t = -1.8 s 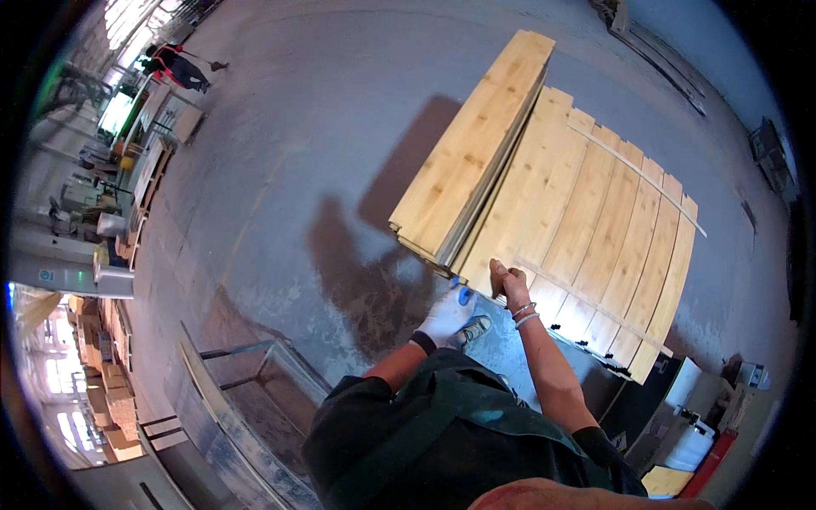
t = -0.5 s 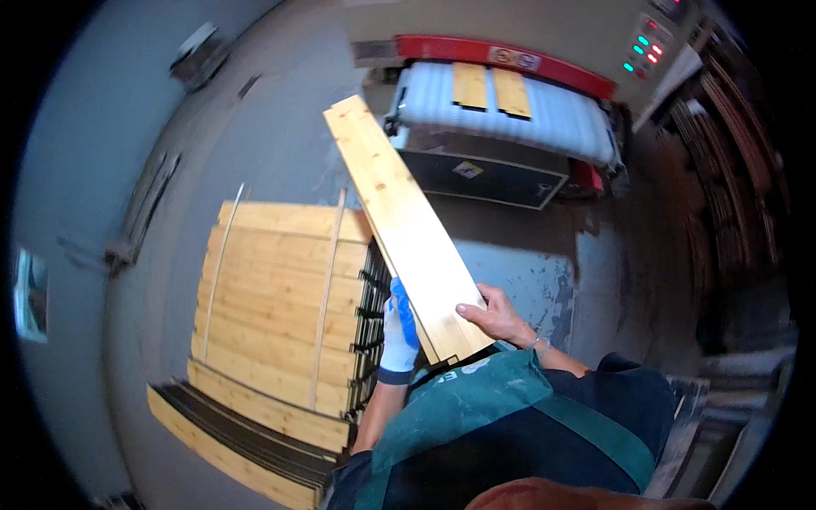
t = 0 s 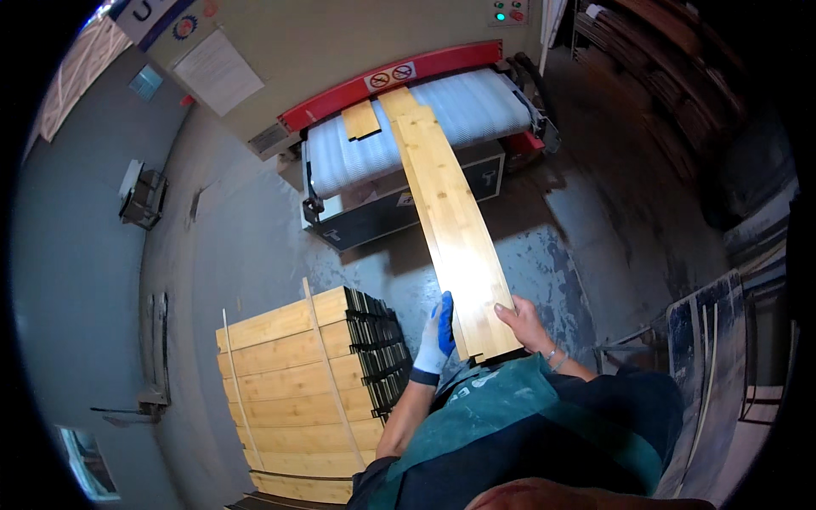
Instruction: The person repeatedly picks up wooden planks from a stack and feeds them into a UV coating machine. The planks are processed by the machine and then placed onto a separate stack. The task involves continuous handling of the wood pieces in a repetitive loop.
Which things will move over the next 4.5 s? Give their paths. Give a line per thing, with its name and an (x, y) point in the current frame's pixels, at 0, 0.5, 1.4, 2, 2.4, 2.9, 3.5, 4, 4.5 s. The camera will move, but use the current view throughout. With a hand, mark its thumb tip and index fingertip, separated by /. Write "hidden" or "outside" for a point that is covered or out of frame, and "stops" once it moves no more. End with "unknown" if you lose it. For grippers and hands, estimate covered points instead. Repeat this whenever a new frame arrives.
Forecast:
wooden plank: (459, 223) (513, 178) (502, 142) (451, 149) (420, 155) stops
wooden plank: (431, 236) (452, 202) (453, 168) (412, 167) (383, 167) stops
wooden plank: hidden hidden (305, 462) (305, 462) (305, 462) (319, 509) outside outside (278, 431)
wooden plank: hidden hidden hidden hidden hidden hidden hidden (275, 445) (344, 308)
left hand: (458, 312)/(453, 292) (444, 289)/(449, 308) (438, 241)/(442, 260) (449, 231)/(443, 224) (406, 309)/(418, 298) (412, 494)/(414, 483) (380, 488)/(376, 467) (362, 441)/(367, 418) (370, 357)/(393, 338)
right hand: (497, 308)/(495, 305) (543, 259)/(545, 267) (527, 217)/(520, 221) (536, 190)/(522, 188) (510, 214)/(501, 227) (376, 420)/(383, 426) (348, 478)/(347, 469) (369, 422)/(372, 415) (430, 358)/(428, 345)

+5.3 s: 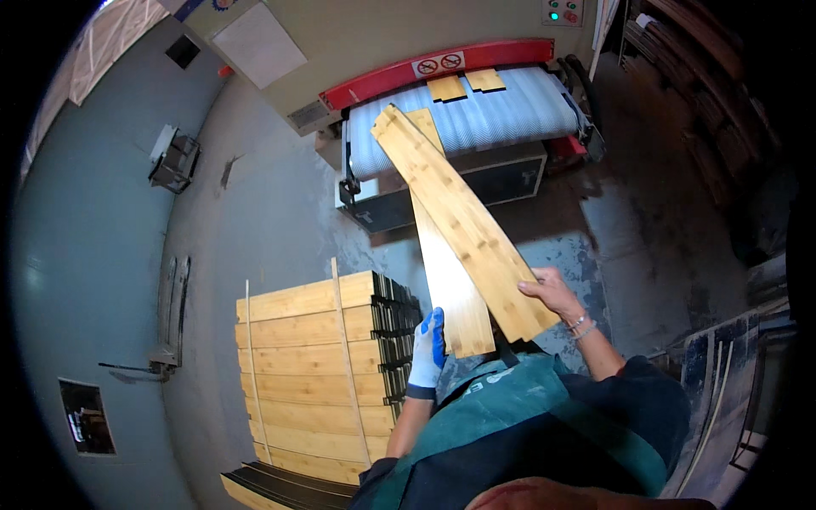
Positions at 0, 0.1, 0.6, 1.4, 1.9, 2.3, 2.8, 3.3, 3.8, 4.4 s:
wooden plank: (468, 223) (480, 208) (500, 192) (482, 167) (470, 148) (462, 107) stops
wooden plank: (442, 255) (442, 245) (437, 215) (439, 180) (422, 157) (420, 117) stops
wooden plank: (249, 497) (249, 497) (249, 497) (249, 497) (249, 497) (249, 497) outside outside outside outside
left hand: (438, 313)/(449, 319) (439, 315)/(447, 313) (436, 290)/(443, 301) (423, 237)/(434, 255) (403, 251)/(419, 244) (350, 442)/(352, 432) outside outside (379, 485)/(378, 463) (497, 360)/(509, 341)
right hand: (520, 286)/(517, 284) (533, 285)/(529, 282) (527, 273)/(519, 274) (523, 215)/(512, 216) (522, 184)/(506, 190) (470, 300)/(471, 307) (352, 507)/(361, 504) (351, 506)/(353, 495) (425, 469)/(427, 456) (538, 360)/(536, 351)

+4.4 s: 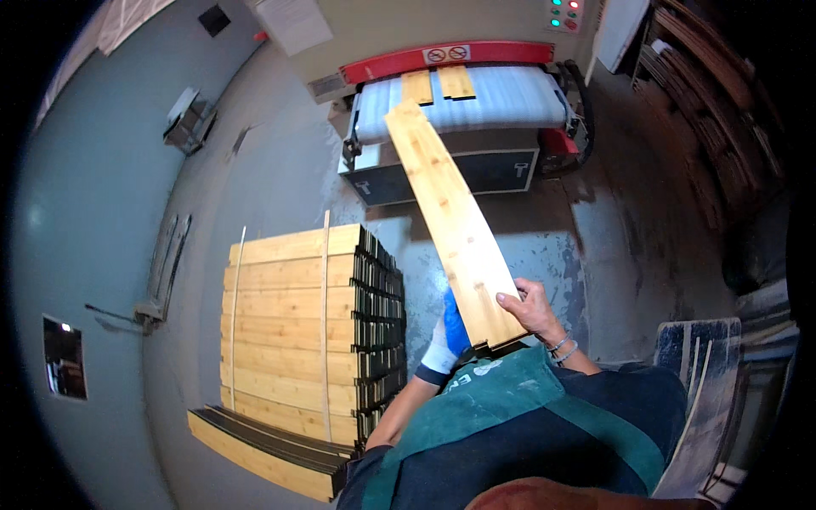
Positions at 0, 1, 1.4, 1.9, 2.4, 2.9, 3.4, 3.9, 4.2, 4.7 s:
wooden plank: (455, 223) (538, 173) (527, 149) (514, 131) (518, 124) (507, 82) stops
wooden plank: hidden (470, 182) (469, 163) (460, 146) (473, 132) (465, 81) stops
wooden plank: (255, 459) (255, 459) (255, 459) (255, 459) (255, 459) (255, 459) (252, 473) (252, 452) (271, 397) (401, 239)
left hand: (458, 293)/(474, 281) (463, 247)/(461, 265) (462, 219)/(459, 242) (448, 198)/(456, 208) (445, 184)/(461, 192) (317, 387)/(320, 379) (321, 494)/(317, 500) (302, 469)/(306, 455) (305, 417)/(317, 391) (437, 337)/(435, 313)
right hand: (498, 297)/(499, 293) (554, 243)/(546, 243) (543, 205)/(536, 208) (550, 188)/(538, 187) (565, 167)/(551, 170) (443, 279)/(442, 285) (313, 458)/(322, 458) (309, 431)/(313, 423) (345, 397)/(351, 390) (448, 302)/(455, 298)

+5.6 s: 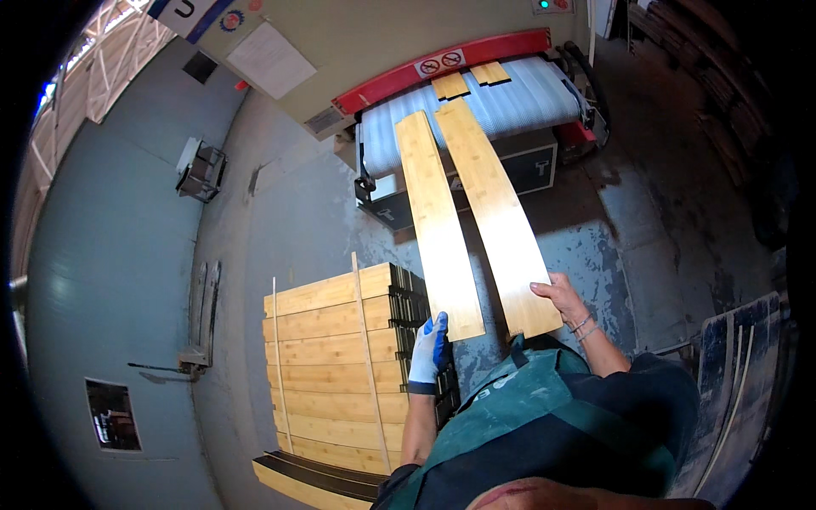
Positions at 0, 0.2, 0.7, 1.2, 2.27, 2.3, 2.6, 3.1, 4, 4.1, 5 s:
wooden plank: (498, 214) (497, 205) (481, 171) (463, 154) (425, 201) stops
wooden plank: (437, 227) (439, 218) (430, 188) (419, 176) (387, 202) stops
wooden plank: (306, 490) (306, 490) (306, 490) (306, 490) (306, 490) (306, 490) outside outside (383, 344) (405, 333) (486, 216)
left hand: (445, 314)/(451, 325) (444, 314)/(449, 327) (431, 277)/(437, 290) (412, 267)/(427, 265) (357, 468)/(354, 467) (355, 485)/(349, 487) outside (381, 496)/(383, 492) (430, 346)/(453, 329) (455, 346)/(476, 333) (477, 304)/(475, 319)
right hand: (533, 285)/(527, 282) (526, 279)/(519, 278) (509, 237)/(501, 240) (507, 208)/(497, 214) (451, 335)/(452, 343) (439, 346)/(441, 354) (380, 457)/(386, 459) (371, 465)/(370, 448) (477, 353)/(479, 340) (491, 345)/(492, 331) (542, 270)/(538, 273)

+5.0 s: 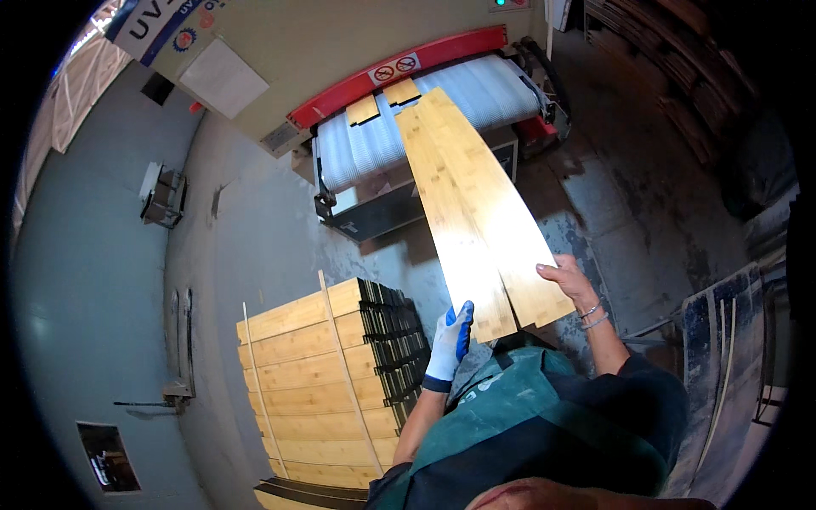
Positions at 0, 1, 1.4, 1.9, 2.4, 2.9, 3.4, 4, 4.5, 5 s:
wooden plank: (500, 207) (490, 149) (480, 139) (480, 129) (460, 96) stops
wooden plank: (451, 227) (440, 163) (427, 155) (402, 158) stops
wooden plank: (281, 502) (281, 502) (281, 502) (281, 502) (281, 502) outside outside (367, 382) (419, 285) (452, 224)
left hand: (470, 304)/(469, 320) (457, 251)/(459, 253) (432, 234)/(447, 232) (411, 248)/(430, 241) outside outside (372, 484)/(370, 465) (409, 360)/(423, 340) (461, 363)/(457, 342) (431, 337)/(427, 321)
right hand: (538, 267)/(533, 269) (544, 202)/(533, 203) (546, 184)/(534, 191) (548, 170)/(529, 177) (409, 379)/(413, 384) (383, 507)/(388, 499) (387, 462)/(391, 452) (471, 376)/(474, 363) (479, 331)/(477, 327) (506, 274)/(502, 276)

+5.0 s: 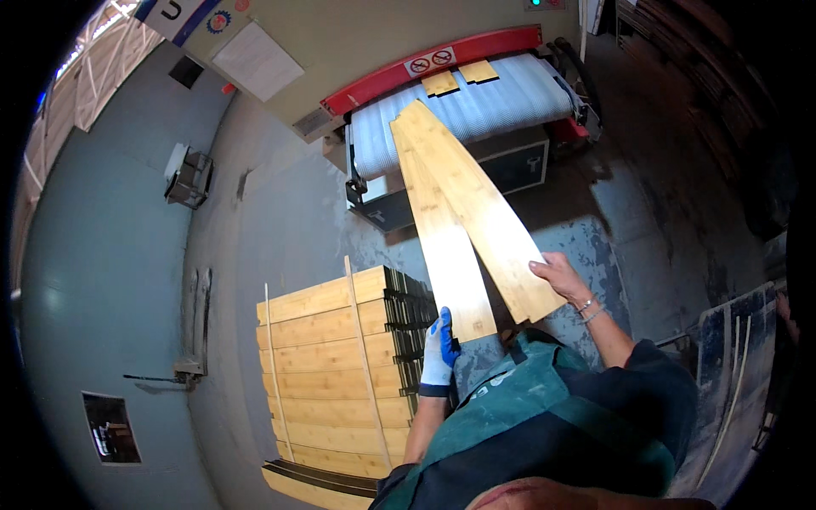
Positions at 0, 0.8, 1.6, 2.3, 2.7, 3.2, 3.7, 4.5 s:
wooden plank: (485, 210) (480, 173) (458, 151) (455, 106) stops
wooden plank: (441, 236) (432, 191) (418, 170) (414, 118) stops
pair of wooden planks: (312, 492) (312, 492) (312, 492) (312, 492) outside (346, 487) (367, 398) (508, 249)
left hand: (453, 324)/(449, 308) (427, 265)/(443, 275) (402, 248)/(415, 248) (370, 499)/(370, 503) outside (383, 483)/(383, 466) (384, 395)/(393, 375) (523, 352)/(508, 317)
right hand: (530, 266)/(526, 268) (512, 230)/(507, 234) (519, 190)/(522, 203) (419, 377)/(421, 384) (389, 494)/(398, 488) (396, 452)/(400, 441) (463, 397)/(471, 387) (536, 325)/(537, 319)

